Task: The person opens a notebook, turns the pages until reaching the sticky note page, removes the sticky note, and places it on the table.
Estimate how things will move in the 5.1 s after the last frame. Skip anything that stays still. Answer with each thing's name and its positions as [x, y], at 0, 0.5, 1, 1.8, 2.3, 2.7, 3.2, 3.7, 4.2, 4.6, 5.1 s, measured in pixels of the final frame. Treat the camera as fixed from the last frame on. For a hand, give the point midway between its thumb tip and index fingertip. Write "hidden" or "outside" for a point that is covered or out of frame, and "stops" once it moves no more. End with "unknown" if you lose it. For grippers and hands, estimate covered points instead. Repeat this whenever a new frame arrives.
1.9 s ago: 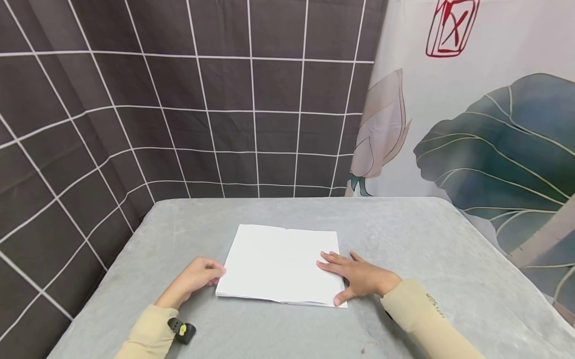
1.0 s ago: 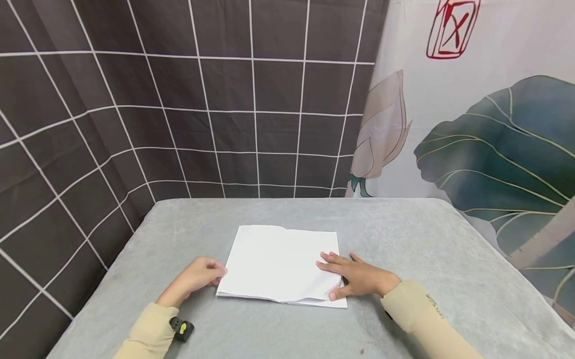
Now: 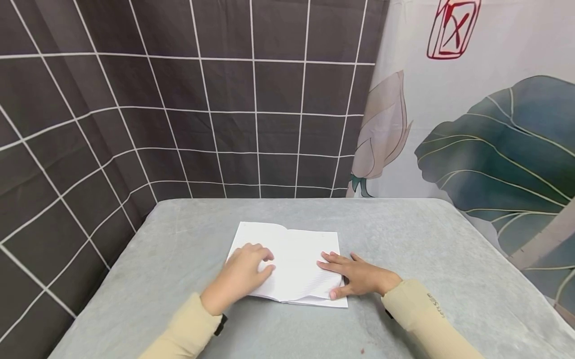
left hand: [276, 266] [315, 290] [316, 294] [315, 291] [309, 278] [297, 275] [276, 250] [264, 242] [255, 241] [243, 247] [234, 255]

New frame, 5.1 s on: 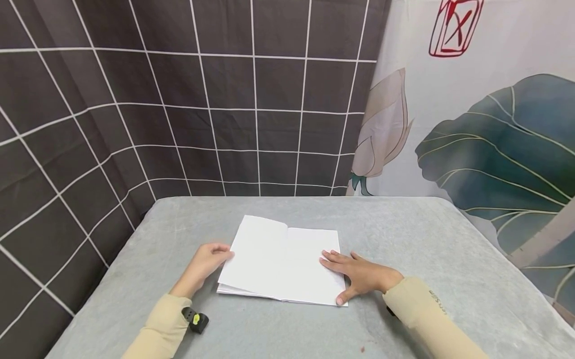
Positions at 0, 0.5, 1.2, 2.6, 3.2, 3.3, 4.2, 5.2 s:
left hand: [233, 254] [232, 262] [231, 267] [262, 258] [308, 290] [312, 292] [316, 289] [299, 270]

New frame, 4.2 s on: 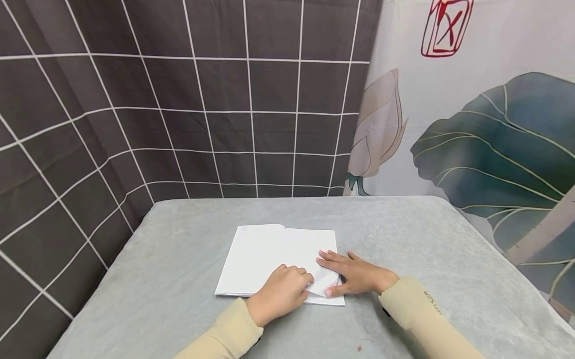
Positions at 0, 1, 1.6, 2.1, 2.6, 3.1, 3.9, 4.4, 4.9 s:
left hand: [312, 289] [296, 270] [275, 247] [262, 240] [245, 245] [236, 254] [231, 271] stops
right hand: [326, 278] [336, 264] unknown

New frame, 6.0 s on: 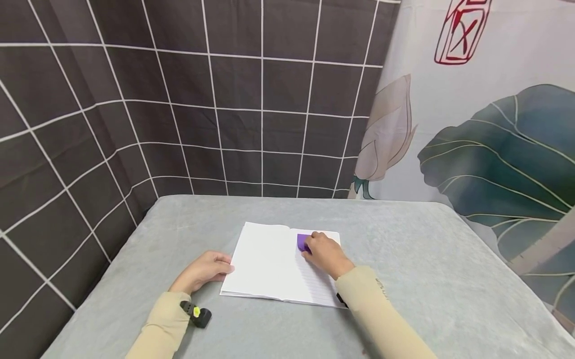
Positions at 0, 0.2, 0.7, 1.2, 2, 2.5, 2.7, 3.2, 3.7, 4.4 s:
purple sticky note: [305, 242] [304, 240] [308, 239] [315, 238] [330, 234] [345, 232] [351, 231] [360, 228] [359, 239] [363, 244]
right hand: [310, 253] [312, 252] [316, 247] [324, 243] [344, 236] [357, 235] [363, 232] [372, 236] [374, 248] [373, 262]

